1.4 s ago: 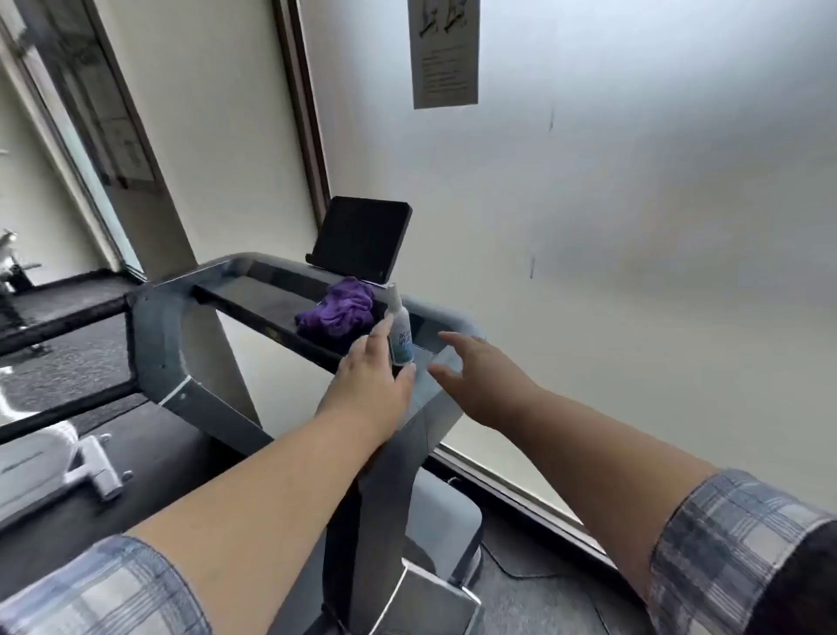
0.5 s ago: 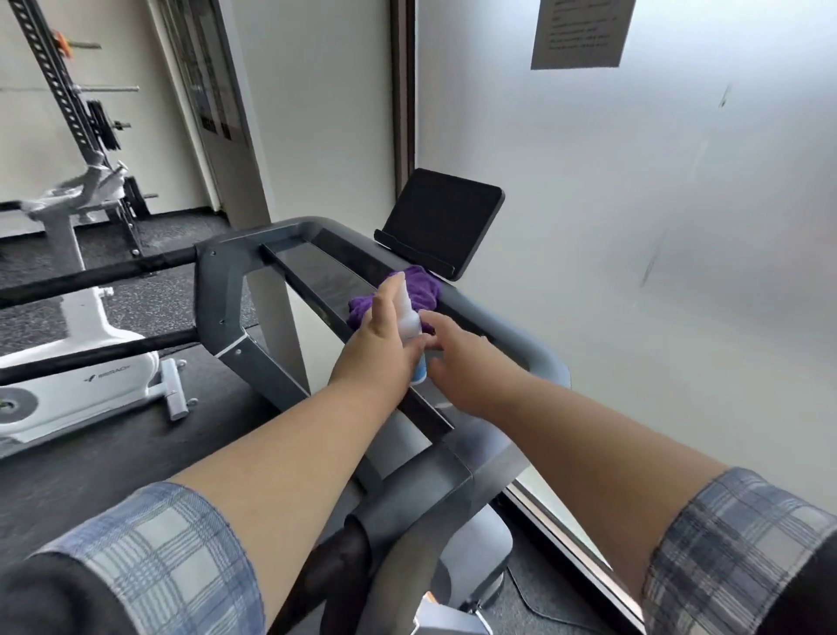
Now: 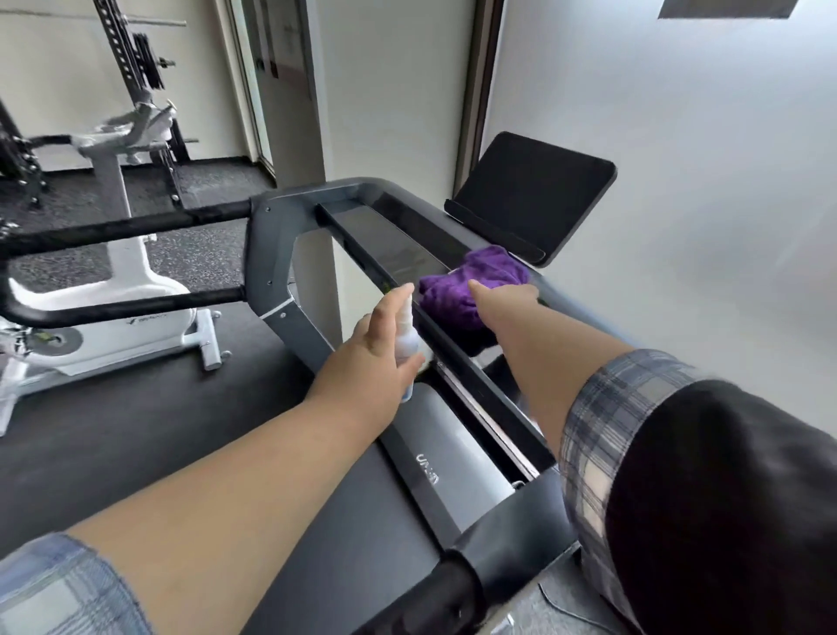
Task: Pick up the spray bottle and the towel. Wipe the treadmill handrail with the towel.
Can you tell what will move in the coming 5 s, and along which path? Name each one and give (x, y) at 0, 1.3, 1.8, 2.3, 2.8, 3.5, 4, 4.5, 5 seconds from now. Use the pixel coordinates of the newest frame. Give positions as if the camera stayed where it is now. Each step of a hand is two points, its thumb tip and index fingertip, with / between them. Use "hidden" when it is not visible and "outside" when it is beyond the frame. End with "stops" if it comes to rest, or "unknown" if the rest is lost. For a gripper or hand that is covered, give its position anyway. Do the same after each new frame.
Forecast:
small white spray bottle: (407, 343) (236, 585) outside hidden outside outside outside outside outside
purple towel: (468, 288) (350, 539) outside hidden outside outside outside outside outside
left hand: (419, 353)/(406, 287) (270, 579)/(208, 446) outside unknown
right hand: (472, 306)/(504, 278) (340, 481)/(322, 477) outside unknown

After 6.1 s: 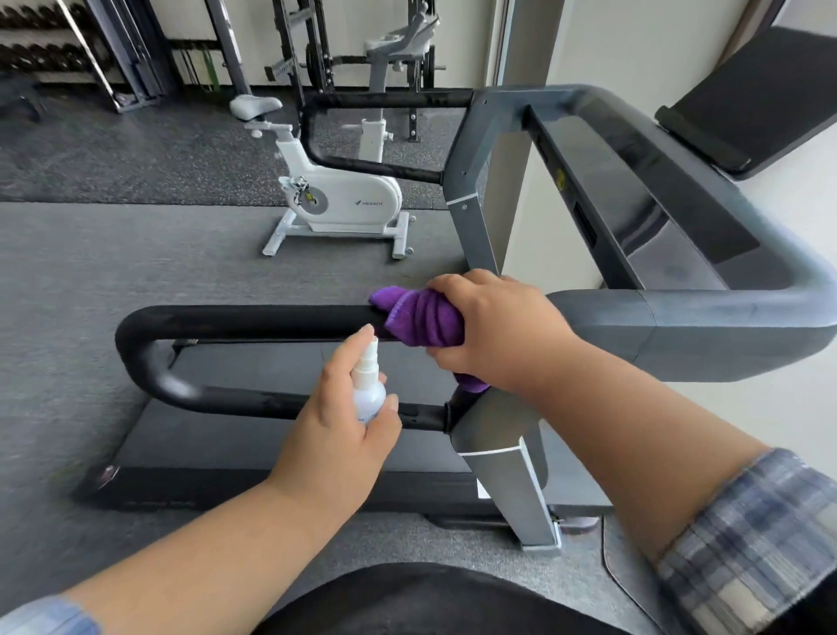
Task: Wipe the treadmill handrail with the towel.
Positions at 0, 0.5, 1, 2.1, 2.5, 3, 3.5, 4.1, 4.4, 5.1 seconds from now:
small white spray bottle: (369, 398) (278, 420) (112, 412) (7, 423) outside (2, 429) (52, 394) (48, 390) (67, 414) (131, 384)
purple towel: (432, 322) (337, 322) (189, 317) (172, 345) (96, 369) (113, 324) (125, 316) (190, 309) (182, 315) (292, 314)
left hand: (387, 404)/(372, 340) (306, 419)/(268, 358) (142, 403)/(80, 347) (55, 419)/outside (40, 434)/outside (55, 428)/outside (99, 402)/(39, 344) (83, 399)/(58, 332) (104, 424)/(87, 354) (161, 393)/(156, 330)
right hand: (430, 349)/(432, 285) (336, 346)/(349, 299) (208, 344)/(218, 303) (132, 385)/(147, 372) (110, 385)/(102, 341) (73, 353)/(135, 285) (110, 317)/(153, 306) (143, 310)/(182, 306) (169, 328)/(195, 297) (286, 307)/(307, 292)

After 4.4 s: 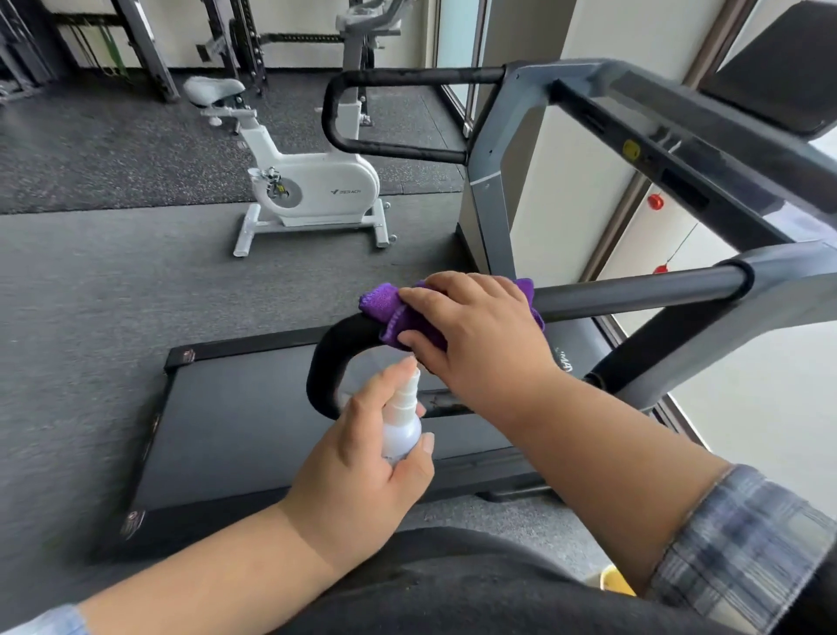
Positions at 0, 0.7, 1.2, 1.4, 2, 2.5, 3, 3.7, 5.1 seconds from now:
small white spray bottle: (400, 435) (456, 391) (579, 384) (665, 388) (754, 400) (733, 426) (656, 422) (444, 461) (334, 529)
purple towel: (412, 314) (532, 299) (511, 297) (617, 286) (612, 291) (585, 297) (574, 296) (362, 326) (455, 321)
left hand: (431, 440)/(413, 364) (481, 396)/(467, 329) (600, 388)/(587, 320) (673, 395)/(685, 322) (750, 410)/(776, 335) (734, 432)/(748, 362) (660, 416)/(653, 356) (470, 452)/(443, 389) (377, 522)/(352, 434)
right hand: (409, 329)/(414, 294) (538, 291)/(534, 275) (509, 310)/(504, 288) (628, 290)/(617, 267) (628, 321)/(611, 264) (600, 323)/(587, 273) (588, 320)/(578, 274) (374, 348)/(369, 299) (468, 343)/(451, 285)

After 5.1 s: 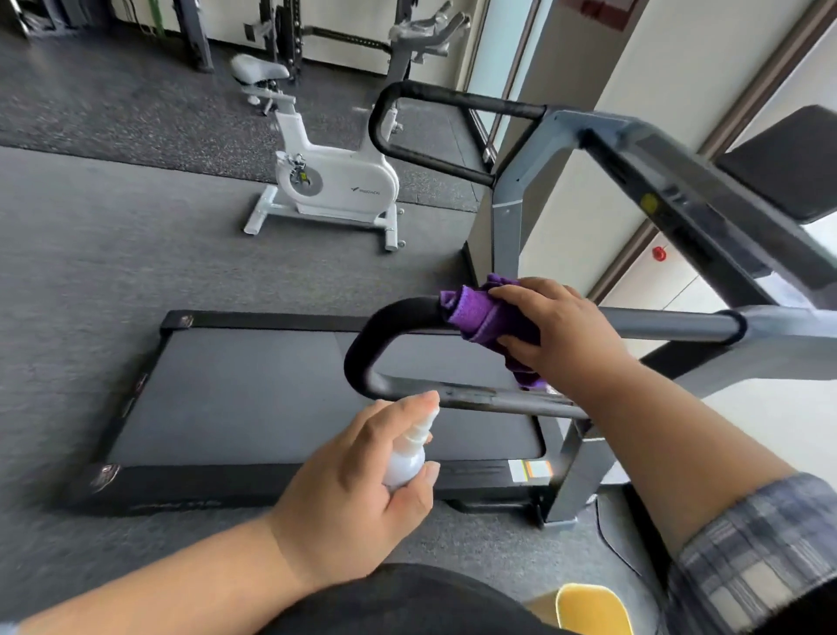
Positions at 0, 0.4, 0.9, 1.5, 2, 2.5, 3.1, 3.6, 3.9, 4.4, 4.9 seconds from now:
small white spray bottle: (404, 463) (478, 429) (658, 452) (698, 474) (698, 463) (612, 466) (408, 456) (345, 450) (363, 445) (533, 428) (644, 424)
purple towel: (494, 321) (497, 314) (625, 326) (605, 324) (648, 320) (542, 315) (372, 325) (394, 352) (330, 327) (517, 309) (672, 317)
left hand: (434, 467)/(431, 388) (504, 440)/(509, 371) (669, 464)/(687, 398) (695, 491)/(740, 428) (695, 466)/(721, 406) (625, 465)/(620, 405) (433, 453)/(422, 389) (376, 456)/(365, 375) (392, 463)/(391, 380) (546, 451)/(576, 380) (638, 441)/(682, 375)
right hand: (503, 342)/(496, 289) (491, 339)/(493, 287) (629, 341)/(626, 300) (611, 347)/(603, 303) (652, 345)/(656, 309) (548, 341)/(547, 297) (378, 343)/(371, 320) (337, 386)/(348, 391) (350, 349)/(326, 309) (530, 325)/(526, 291) (689, 323)/(678, 304)

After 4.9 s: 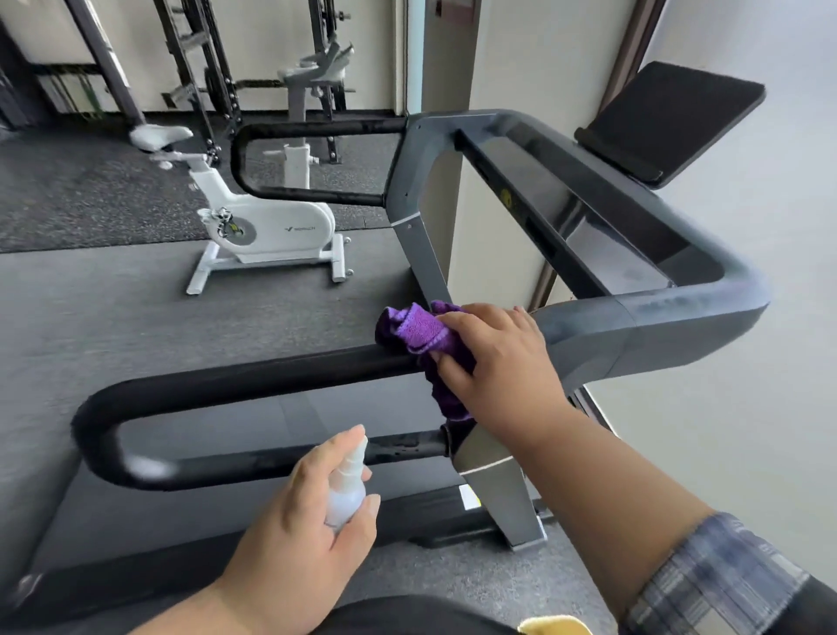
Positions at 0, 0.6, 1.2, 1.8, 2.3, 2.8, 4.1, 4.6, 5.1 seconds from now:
small white spray bottle: (344, 500) (232, 551) outside outside outside outside (217, 567) outside outside
purple towel: (432, 343) (231, 368) (98, 424) outside (262, 366) (127, 391) (294, 361) (83, 401) (44, 532)
left hand: (371, 513)/(371, 433) (277, 542)/(238, 469) (35, 633)/outside outside (9, 615)/outside (55, 592)/(52, 502) (256, 558)/(234, 481) (25, 628)/outside outside
right hand: (441, 349)/(445, 324) (231, 388)/(255, 359) (52, 454)/(47, 445) outside (244, 359)/(280, 335) (126, 413)/(119, 374) (276, 378)/(287, 343) (72, 433)/(55, 400) (40, 569)/(20, 531)

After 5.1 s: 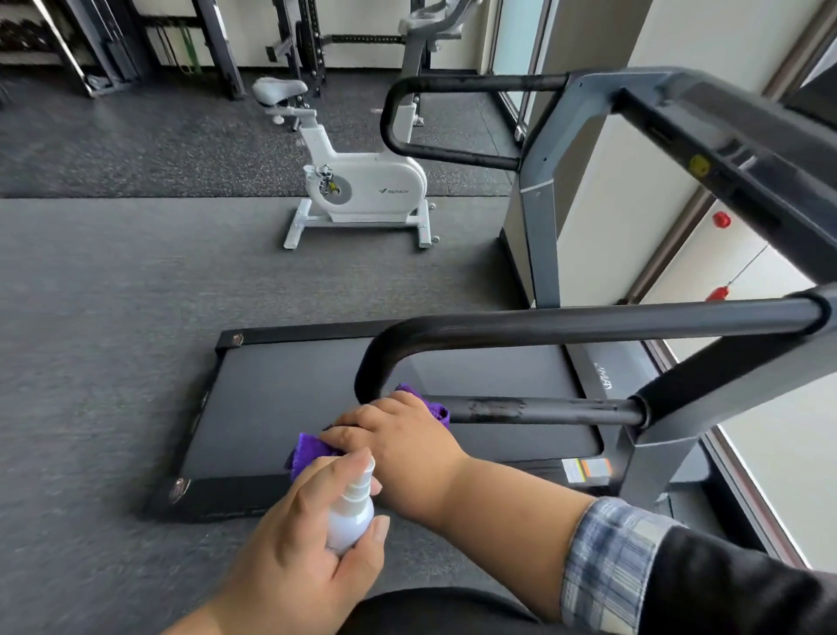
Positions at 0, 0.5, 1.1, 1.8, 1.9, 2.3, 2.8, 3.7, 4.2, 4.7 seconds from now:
small white spray bottle: (348, 521) (549, 501) (480, 498) (453, 508) (463, 510) (604, 418) (762, 332) (602, 337) (454, 354) (455, 357)
purple towel: (343, 439) (599, 409) (533, 320) (402, 406) (422, 427) (609, 449) (798, 467) (753, 459) (669, 470) (651, 459)
left hand: (382, 516)/(363, 435) (568, 495)/(571, 426) (503, 490)/(489, 421) (486, 496)/(469, 430) (492, 497)/(480, 431) (627, 425)/(632, 344) (755, 328)/(797, 277) (602, 339)/(609, 290) (453, 358)/(455, 296) (461, 359)/(460, 296)
right hand: (347, 469)/(324, 435) (615, 392)/(604, 352) (513, 352)/(494, 306) (403, 461)/(389, 419) (434, 455)/(422, 419) (615, 422)/(603, 389) (796, 427)/(810, 403) (744, 419)/(741, 395) (656, 425)/(649, 400) (637, 417)/(635, 392)

